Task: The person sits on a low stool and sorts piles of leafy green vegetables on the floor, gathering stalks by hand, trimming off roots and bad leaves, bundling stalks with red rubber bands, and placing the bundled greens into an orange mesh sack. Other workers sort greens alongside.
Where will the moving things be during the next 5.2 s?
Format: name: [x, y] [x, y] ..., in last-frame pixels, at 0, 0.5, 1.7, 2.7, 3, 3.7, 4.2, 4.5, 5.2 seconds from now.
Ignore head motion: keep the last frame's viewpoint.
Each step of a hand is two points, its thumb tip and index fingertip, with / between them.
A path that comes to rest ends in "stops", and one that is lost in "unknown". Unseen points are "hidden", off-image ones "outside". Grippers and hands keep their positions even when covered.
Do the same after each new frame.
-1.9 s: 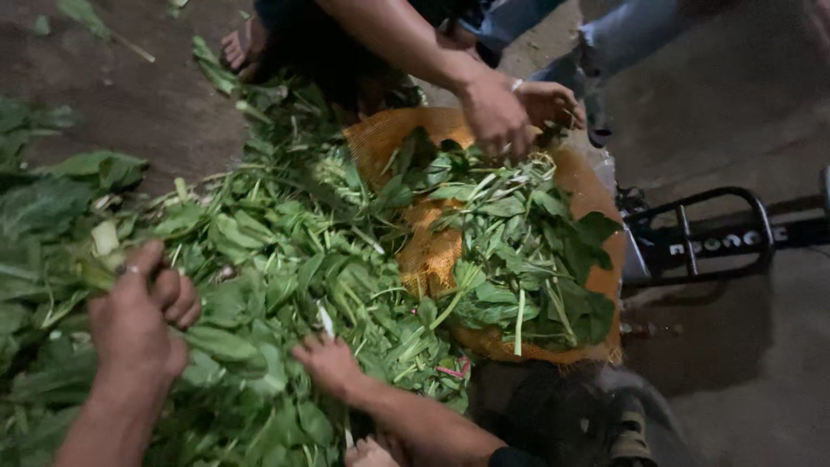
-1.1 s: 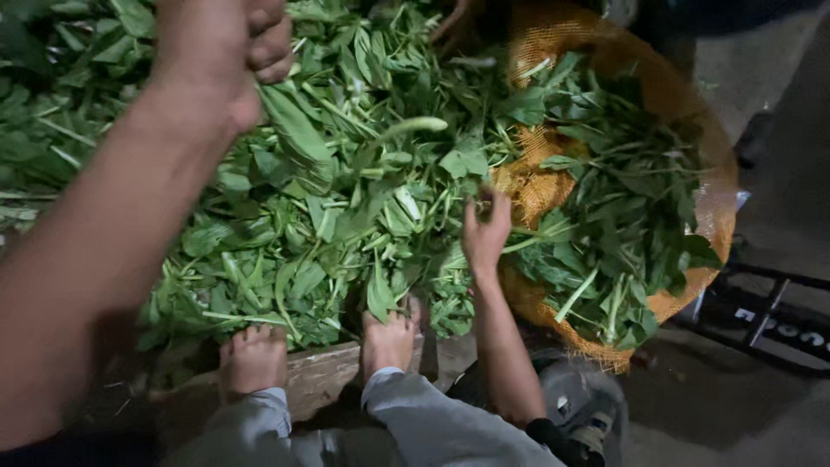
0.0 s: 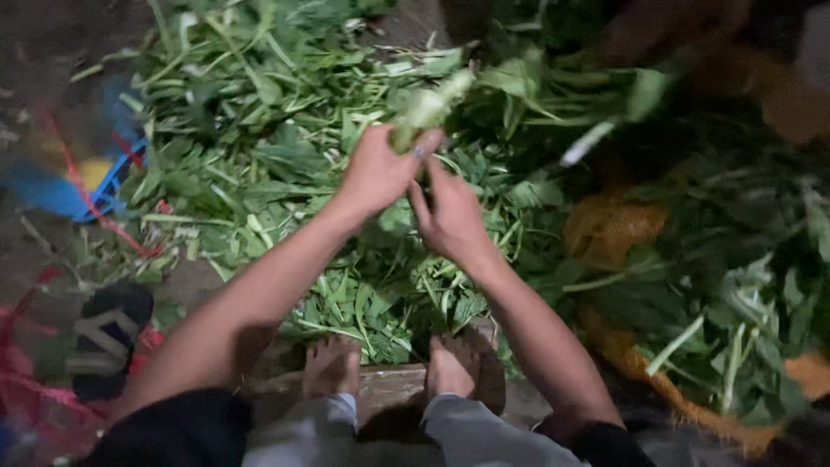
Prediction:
bunch of leafy green stalks: [402, 156] [225, 59] [263, 152] [285, 122] [202, 146] [278, 136] [251, 170] [242, 164] [397, 201]
left hand: [438, 136]/[435, 132] outside/[176, 17] [191, 66]/[194, 112] [258, 46]/[266, 62] [127, 56]/[143, 92] [260, 56]/[263, 83] [193, 60]/[198, 119] [213, 61]/[218, 124] [413, 170]/[419, 166]
right hand: [417, 187]/[428, 161] [419, 156]/[426, 141] [438, 244]/[442, 230] [373, 245]/[368, 226] [438, 210]/[447, 195] [417, 238]/[419, 231] [437, 289]/[432, 271] [474, 254]/[486, 226] [412, 263]/[417, 239]

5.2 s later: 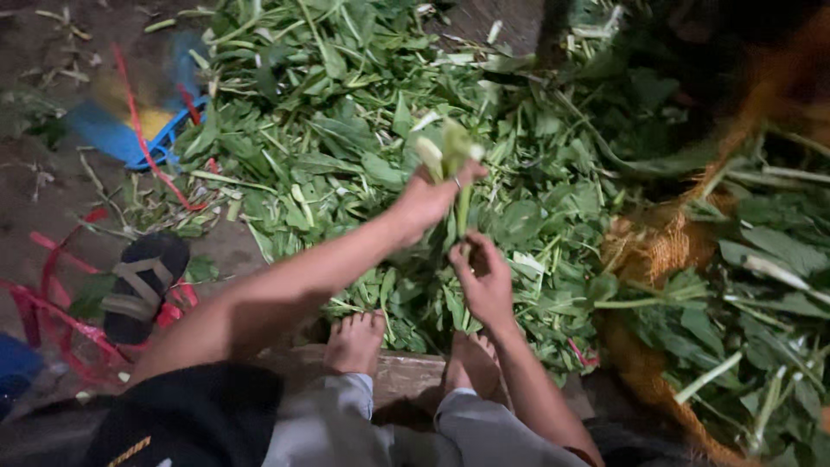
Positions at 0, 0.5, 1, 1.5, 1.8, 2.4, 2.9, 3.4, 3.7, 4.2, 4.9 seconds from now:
bunch of leafy green stalks: [447, 195] [274, 115] [297, 165] [281, 173] [300, 176] [282, 172] [263, 147] [279, 164] [295, 169] [455, 191] [386, 194]
left hand: [470, 167]/[473, 164] [287, 51]/[280, 52] [301, 106]/[301, 98] [293, 107]/[288, 111] [314, 105]/[309, 103] [292, 99]/[288, 100] [251, 57]/[243, 74] [281, 77]/[273, 89] [308, 91]/[297, 92] [491, 203]/[508, 178] [431, 174]/[407, 165]
right hand: [452, 257]/[460, 234] [434, 297]/[447, 267] [485, 258]/[513, 263] [502, 179]/[500, 170] [465, 261]/[481, 238] [428, 222]/[409, 191] [541, 214]/[548, 196] [600, 246]/[621, 241] [576, 269]/[585, 262] [548, 264]/[562, 247] [508, 237]/[515, 228]

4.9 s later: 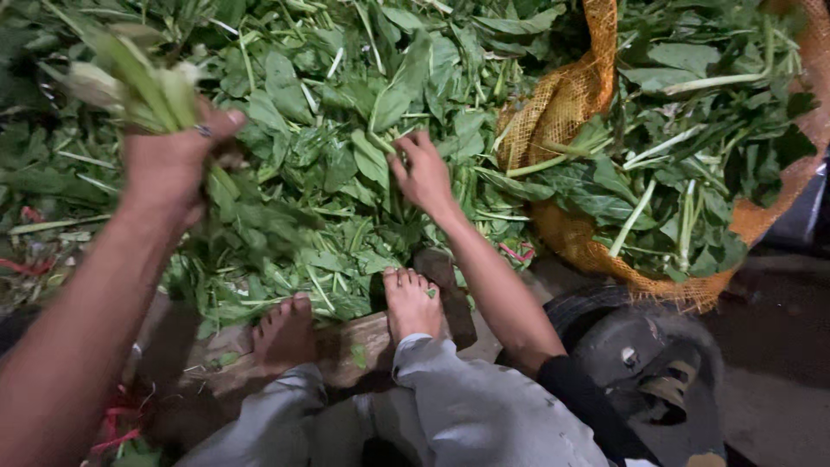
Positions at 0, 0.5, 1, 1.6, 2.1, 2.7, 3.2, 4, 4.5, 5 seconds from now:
bunch of leafy green stalks: [201, 156] [259, 151] [217, 150] [308, 181] [174, 148] [229, 157] [222, 157] [313, 205] [318, 222] [373, 246]
left hand: [241, 113]/[213, 113] [290, 130]/[256, 85] [243, 118]/[218, 93] [345, 174]/[334, 154] [154, 108]/[160, 105] [245, 109]/[245, 107] [237, 110]/[231, 109] [374, 191]/[370, 184] [361, 204]/[353, 200] [383, 266]/[386, 241]
right hand: [388, 155]/[393, 143] [420, 161]/[422, 158] [424, 190]/[431, 181] [351, 235]/[316, 209] [447, 202]/[502, 166] [405, 230]/[403, 210] [458, 189]/[459, 181] [375, 225]/[374, 220] [365, 256]/[371, 228] [404, 228]/[416, 173]

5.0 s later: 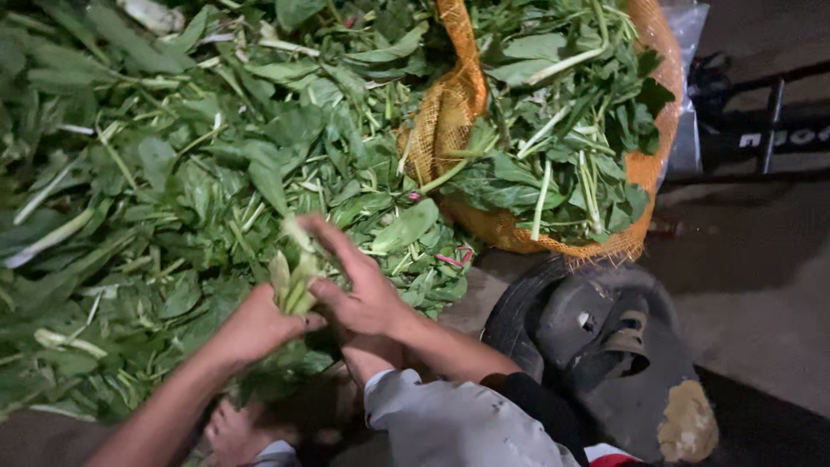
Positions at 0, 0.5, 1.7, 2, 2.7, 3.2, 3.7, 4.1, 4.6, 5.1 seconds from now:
bunch of leafy green stalks: [292, 311] [253, 291] [598, 122] [585, 115] [585, 115] [585, 115] hidden hidden hidden hidden
left hand: [320, 319]/[317, 292] [276, 260]/[268, 237] [311, 293]/[315, 276] [323, 275]/[322, 266] [305, 285]/[302, 276] [278, 298]/[279, 287] [268, 287]/[263, 279] [271, 315]/[263, 296] [206, 220]/[202, 212] [186, 189]/[173, 167]
right hand: [316, 285]/[314, 226] [288, 369]/[278, 257] [586, 136]/[603, 119] [610, 123]/[623, 102] [348, 238]/[369, 187] [288, 180]/[293, 184] [314, 158]/[302, 135] [372, 216]/[363, 183] [241, 231]/[221, 204] [286, 94]/[291, 91]

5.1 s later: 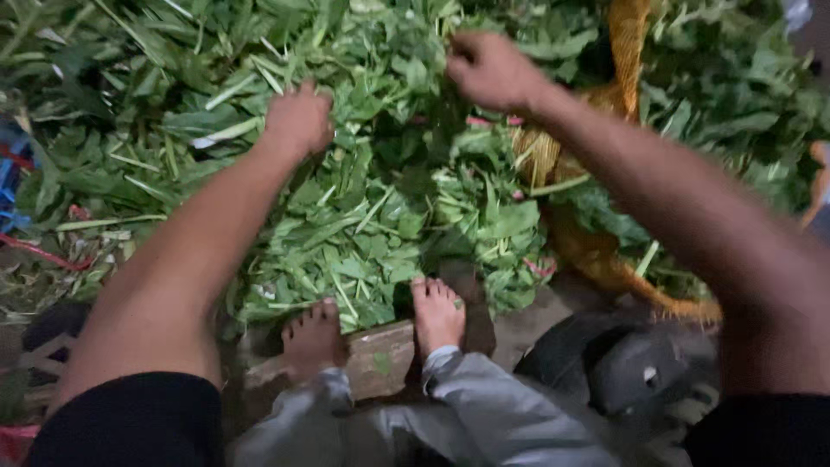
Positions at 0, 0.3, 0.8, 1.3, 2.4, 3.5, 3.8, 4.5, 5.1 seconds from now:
small bunch of leafy green stalks: hidden hidden [386, 117] [450, 100] [405, 209] [450, 141] [458, 158] [417, 144] [384, 197]
left hand: [325, 126]/[322, 104] [315, 75]/[317, 50] outside [201, 14]/[233, 26] unknown
right hand: [452, 67]/[455, 66] [393, 155]/[368, 142] [373, 129]/[372, 117] [487, 88]/[475, 76] [438, 126]/[406, 112] [467, 74]/[460, 83] [450, 107]/[452, 112] [396, 146]/[393, 114] [376, 210]/[373, 162]

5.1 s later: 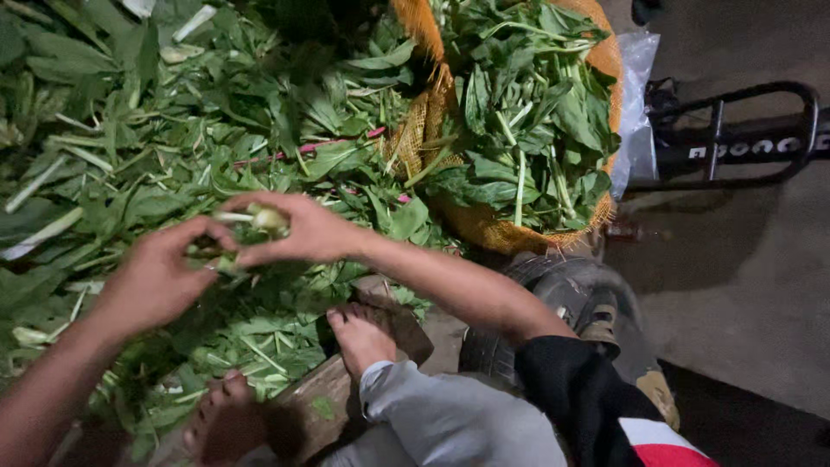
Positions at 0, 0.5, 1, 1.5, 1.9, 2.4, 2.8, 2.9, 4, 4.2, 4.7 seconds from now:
small bunch of leafy green stalks: [257, 240] [332, 168] [594, 34] [536, 114] stops
orange mesh sack: [512, 119] [512, 119] [512, 119] [512, 119] [512, 119] [524, 106] [523, 114] [523, 110] [519, 99] [515, 103] [522, 95]
left hand: [207, 269]/[223, 246] [188, 278]/[168, 239] [145, 245]/[124, 223] [141, 247]/[128, 225] [245, 262]/[251, 235] [451, 191]/[429, 132] [490, 147]/[487, 125] [499, 143]/[496, 121] [436, 138]/[428, 118] [445, 135]/[436, 116] [435, 114]/[440, 108]
right hand: [248, 256]/[231, 210] [321, 170]/[312, 141] [553, 92]/[576, 68] [568, 147]/[582, 129] [498, 241]/[511, 234] [467, 243]/[488, 222] [459, 215]/[481, 198] [459, 211]/[478, 199] [481, 228]/[482, 197] [474, 219]/[470, 196] [475, 133]/[469, 111]

